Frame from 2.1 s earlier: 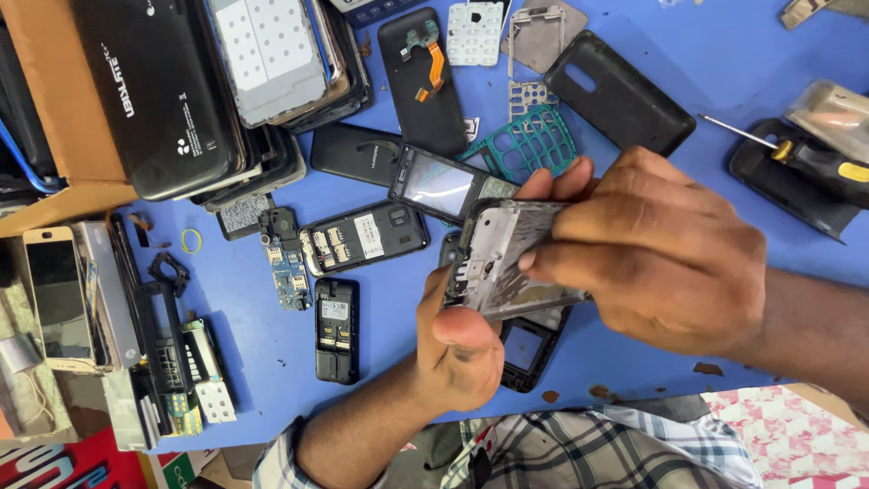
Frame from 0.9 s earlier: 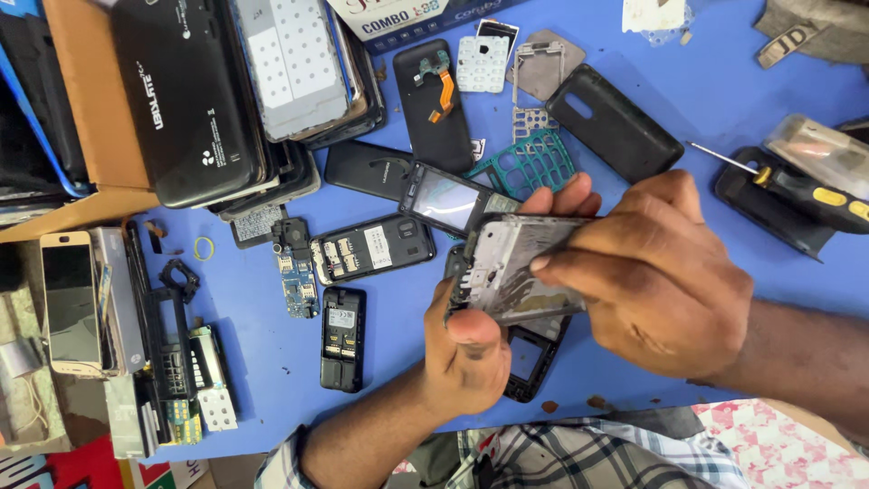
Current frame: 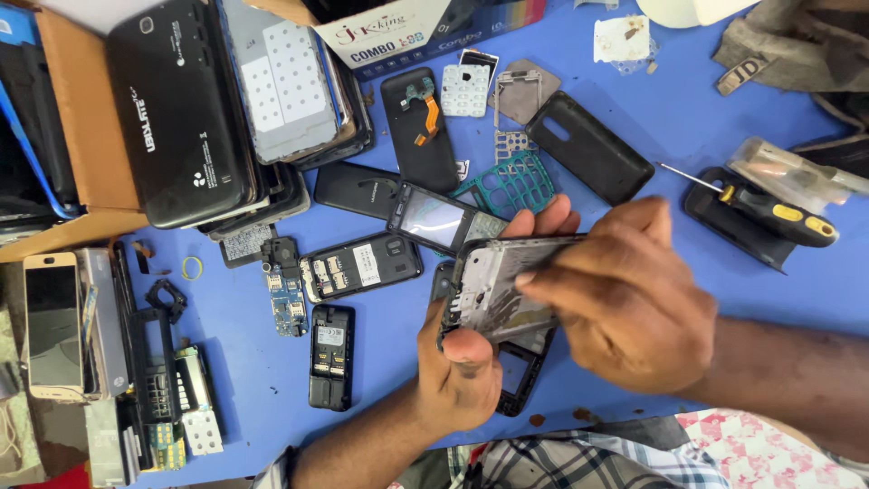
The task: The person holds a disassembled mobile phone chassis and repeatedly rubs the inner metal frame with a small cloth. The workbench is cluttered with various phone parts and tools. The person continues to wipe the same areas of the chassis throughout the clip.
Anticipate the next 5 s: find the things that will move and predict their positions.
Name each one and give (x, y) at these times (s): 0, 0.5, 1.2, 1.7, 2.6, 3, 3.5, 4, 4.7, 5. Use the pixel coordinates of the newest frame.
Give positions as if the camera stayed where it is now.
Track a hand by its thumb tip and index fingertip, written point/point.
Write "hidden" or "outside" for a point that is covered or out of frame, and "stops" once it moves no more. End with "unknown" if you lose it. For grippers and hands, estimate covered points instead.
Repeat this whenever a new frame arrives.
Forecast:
phone chassis with silver metal frame: (515, 286) (517, 292) (510, 280) (516, 262) (570, 186) (580, 169) (584, 169) (587, 174) (594, 177) (586, 174)
small thin scraper blade: hidden hidden hidden hidden hidden hidden (534, 230) (539, 237) (532, 251) hidden
right hand: (535, 274)/(533, 275) (533, 278)/(530, 286) (546, 264)/(544, 269) (554, 233)/(540, 243) (535, 240)/(536, 238) (563, 235)/(544, 235) (565, 232)/(557, 230) (561, 232)/(565, 229) (561, 253)/(553, 250) (563, 253)/(553, 251)

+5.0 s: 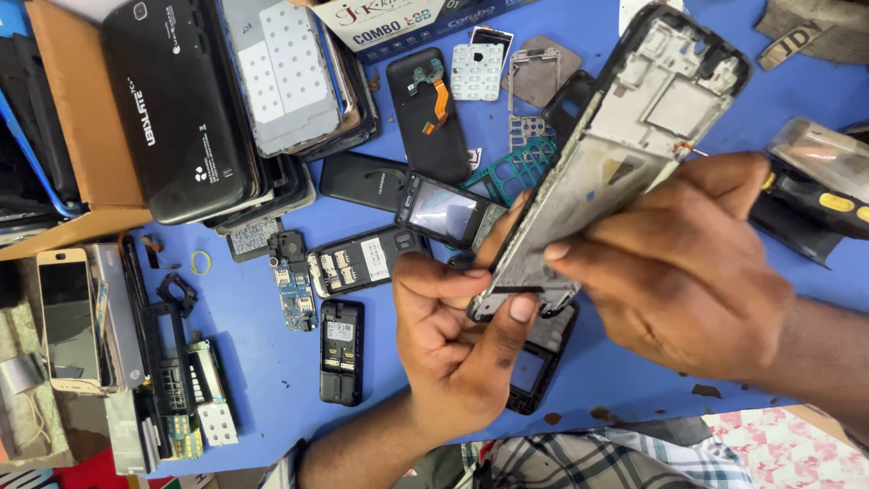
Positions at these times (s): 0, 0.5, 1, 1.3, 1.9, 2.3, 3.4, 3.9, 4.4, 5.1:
phone chassis with silver metal frame: (606, 166) (597, 169) (576, 166) (578, 167) (573, 166) (573, 162) (570, 171) (584, 180) (599, 188) (621, 195)
left hand: (523, 304)/(472, 280) (525, 304)/(473, 280) (510, 293)/(464, 272) (511, 291)/(464, 271) (509, 290)/(463, 271) (506, 286)/(459, 266) (502, 289)/(457, 270) (508, 308)/(465, 291) (520, 312)/(473, 300) (535, 324)/(484, 311)
right hand: (579, 252)/(567, 252) (562, 267)/(549, 277) (564, 240)/(556, 246) (563, 242)/(558, 248) (550, 261)/(550, 259) (551, 262)/(547, 261) (558, 262)/(552, 267) (586, 233)/(587, 232) (575, 250)/(582, 266) (588, 272)/(577, 272)

